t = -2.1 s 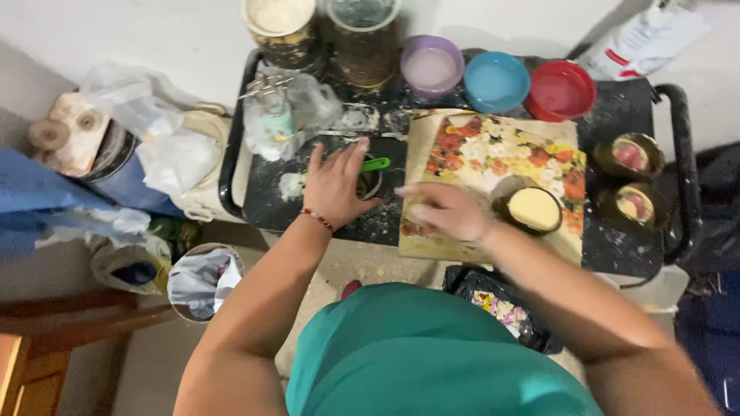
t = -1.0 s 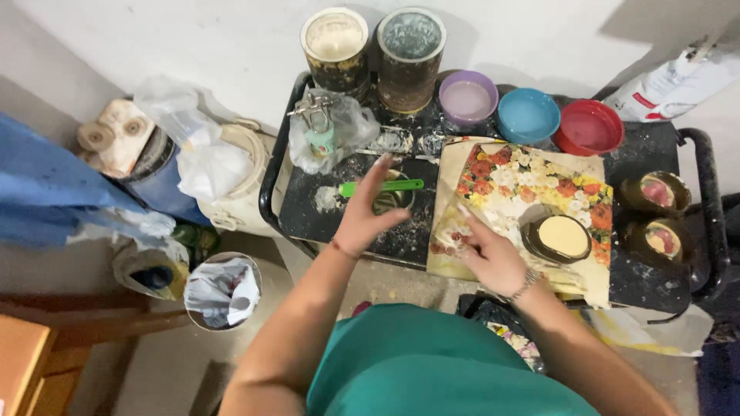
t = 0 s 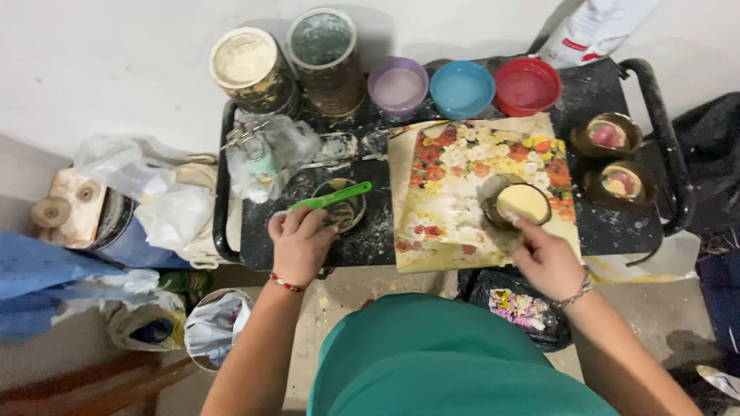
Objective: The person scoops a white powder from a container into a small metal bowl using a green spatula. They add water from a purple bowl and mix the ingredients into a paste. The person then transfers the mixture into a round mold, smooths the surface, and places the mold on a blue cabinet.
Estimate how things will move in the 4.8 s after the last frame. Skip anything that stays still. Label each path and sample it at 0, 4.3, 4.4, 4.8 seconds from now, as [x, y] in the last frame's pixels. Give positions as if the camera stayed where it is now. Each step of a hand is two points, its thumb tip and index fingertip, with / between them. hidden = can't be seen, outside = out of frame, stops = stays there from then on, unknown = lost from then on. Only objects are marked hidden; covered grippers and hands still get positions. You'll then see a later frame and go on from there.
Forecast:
right hand: [515, 249]/[515, 222] outside outside [720, 312]/[724, 293]

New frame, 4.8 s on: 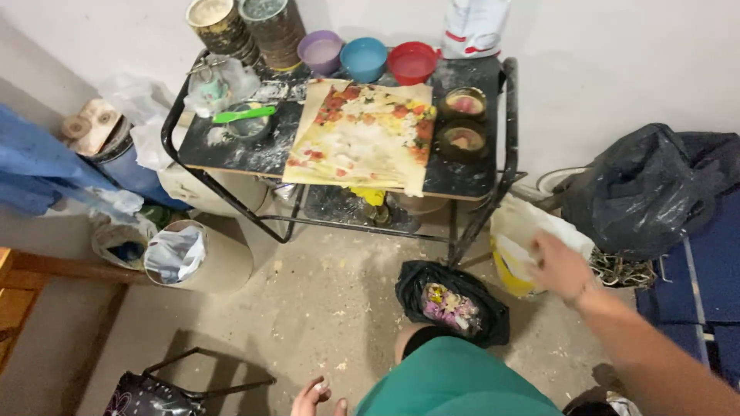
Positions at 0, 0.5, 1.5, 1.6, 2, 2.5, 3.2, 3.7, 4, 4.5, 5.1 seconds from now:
green spatula: [245, 114] [245, 114] [245, 114] [245, 114] [262, 112] [296, 127] [370, 183] [404, 174] [301, 112] [183, 86] [234, 113]
small metal mixing bowl: [250, 122] [250, 122] [250, 122] [250, 122] [250, 122] [243, 121] [190, 80] stops
tall white-rimmed powder container: [217, 25] [217, 25] [217, 25] [217, 25] [217, 25] [217, 25] [218, 26] [197, 19] [183, 68] [199, 118] [209, 115]
brass mold with pink insert: [461, 143] [449, 142] [354, 146] [365, 142] stops
left hand: [344, 399]/[326, 385] [265, 349]/[257, 338] [226, 186]/[224, 173] [219, 179]/[217, 167] [203, 162]/[212, 153] [238, 121]/[261, 124] [205, 36]/[195, 26] [178, 35]/[165, 32] [142, 75]/[134, 67] [165, 129]/[161, 108] [180, 128]/[175, 107]
right hand: [525, 266]/[532, 252] [443, 165]/[450, 117] [346, 173]/[344, 127] [313, 144]/[317, 120] [285, 127]/[283, 123] [294, 148]/[298, 152] [366, 215]/[361, 218] [389, 211]/[393, 215] [318, 145]/[330, 136] [192, 100]/[194, 92] [251, 105]/[250, 109]

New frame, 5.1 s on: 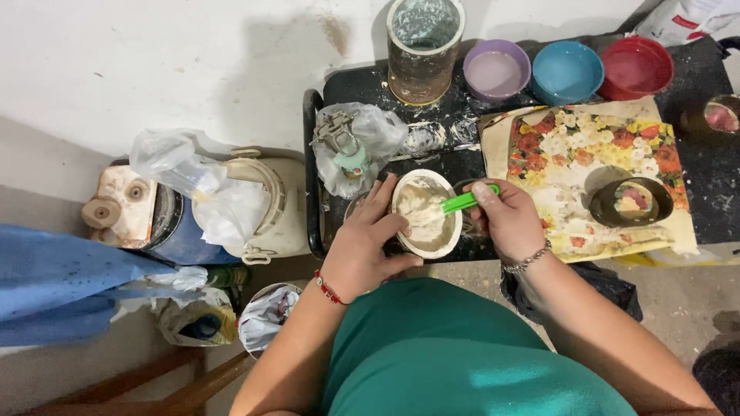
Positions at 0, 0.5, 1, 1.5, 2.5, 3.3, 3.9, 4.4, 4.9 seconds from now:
green spatula: [456, 203] [512, 193] [519, 208] [452, 213] [505, 204] [450, 221] [492, 197] [503, 214] [531, 203]
right hand: [476, 187]/[467, 190] [553, 179]/[543, 180] [531, 236]/[528, 223] [462, 204]/[457, 201] [514, 220]/[514, 213] [464, 205]/[459, 206] [531, 182]/[524, 185] [517, 225]/[518, 217] [558, 198]/[555, 192]

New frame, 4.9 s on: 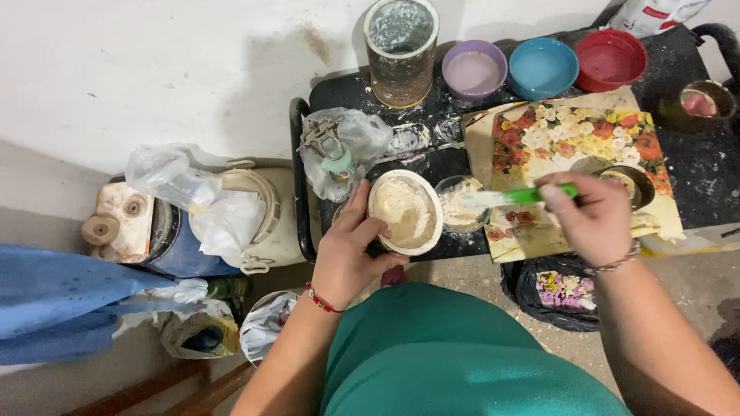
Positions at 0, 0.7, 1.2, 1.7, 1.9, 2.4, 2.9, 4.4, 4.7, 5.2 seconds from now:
green spatula: [511, 196] [443, 217] [498, 189] [491, 209] [483, 221] [493, 210] [480, 223] [466, 233] stops
small metal mixing bowl: [461, 205] [461, 205] [461, 205] [461, 205] [461, 205] [461, 205] [461, 205] [461, 205] [438, 199] [434, 203]
tall white-rimmed powder container: [400, 214] [413, 219] [403, 211] [392, 211] [394, 212] [380, 219] [308, 147] [322, 60] stops
purple bowl: [473, 70] [473, 70] [473, 70] [473, 70] [473, 70] [473, 70] [473, 70] [507, 136] [498, 171] [490, 182]
left hand: [409, 259]/[384, 233] [421, 266]/[399, 239] [410, 259]/[386, 234] [400, 256]/[373, 232] [401, 258]/[374, 233] [379, 266]/[358, 246] [307, 195]/[275, 177] [406, 203]/[397, 180] [405, 204]/[406, 190] [411, 233]/[401, 209]
right hand: [541, 191]/[538, 185] [463, 202]/[457, 202] [539, 175]/[528, 177] [503, 217]/[500, 209] [493, 225]/[494, 219] [504, 210]/[505, 214] [480, 211]/[474, 210] [510, 187]/[525, 174] [507, 217]/[521, 204] [506, 224]/[519, 212]

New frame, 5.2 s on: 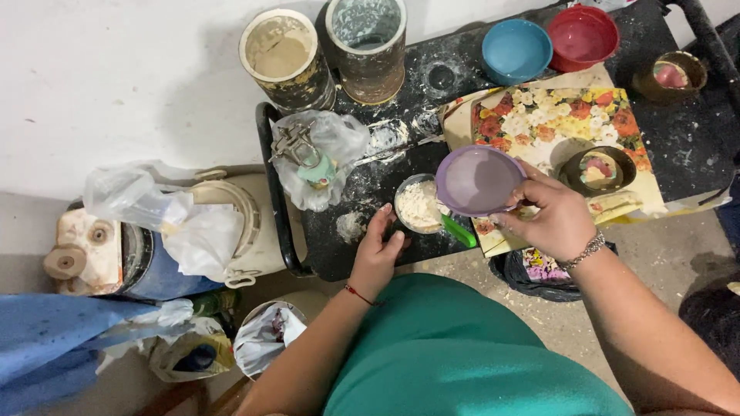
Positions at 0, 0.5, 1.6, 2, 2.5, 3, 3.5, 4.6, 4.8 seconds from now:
green spatula: [456, 229] [456, 229] [456, 229] [456, 229] [469, 211] [461, 217] [458, 196] [461, 196] [443, 203]
purple bowl: [479, 180] [480, 175] [449, 64] [443, 61] stops
left hand: [401, 235]/[387, 210] [404, 242]/[386, 213] [377, 252]/[359, 227] [371, 252]/[355, 230] [432, 237]/[400, 176] [439, 235]/[407, 178] stops
right hand: [497, 218]/[508, 205] [500, 211]/[509, 198] [447, 103]/[465, 96] [448, 114]/[455, 88] [450, 217]/[449, 205] [448, 224]/[442, 213] [443, 207]/[439, 196] [446, 203]/[440, 199] [430, 205]/[423, 202]

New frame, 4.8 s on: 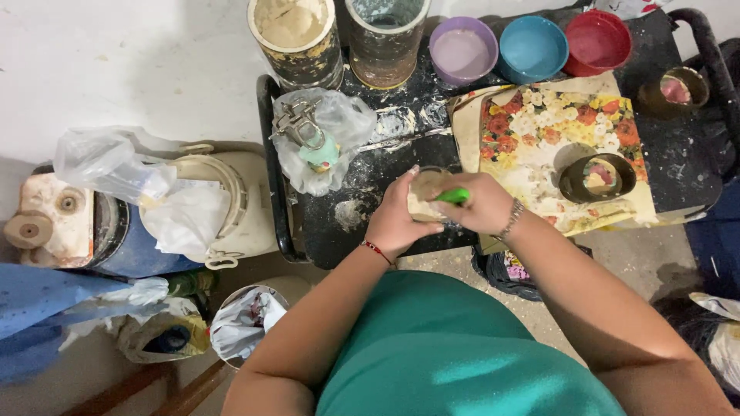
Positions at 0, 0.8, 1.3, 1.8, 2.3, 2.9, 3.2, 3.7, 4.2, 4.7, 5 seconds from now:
green spatula: [450, 196] [461, 178] [462, 188] [462, 202] [458, 207] stops
purple bowl: [462, 50] [462, 50] [462, 50] [462, 50] [460, 47] [480, 57] [492, 130] [489, 162] [489, 164] [493, 159] [487, 93]
left hand: [442, 229]/[413, 171] [439, 223]/[415, 173] [440, 230]/[413, 171] [436, 233]/[414, 173] [407, 250]/[383, 186] [405, 263]/[384, 215] [420, 263]/[401, 214] [424, 264]/[408, 218] [422, 264]/[407, 220] [421, 263]/[404, 220] [410, 259]/[393, 218]
right hand: [438, 198]/[430, 194] [447, 189]/[442, 185] [449, 196]/[443, 190] [449, 204]/[441, 193] [459, 91]/[469, 68] [475, 106]/[496, 94] [494, 167]/[517, 162] [500, 198]/[516, 185] [504, 199]/[518, 188] [505, 194]/[524, 185] [485, 129]/[506, 124]

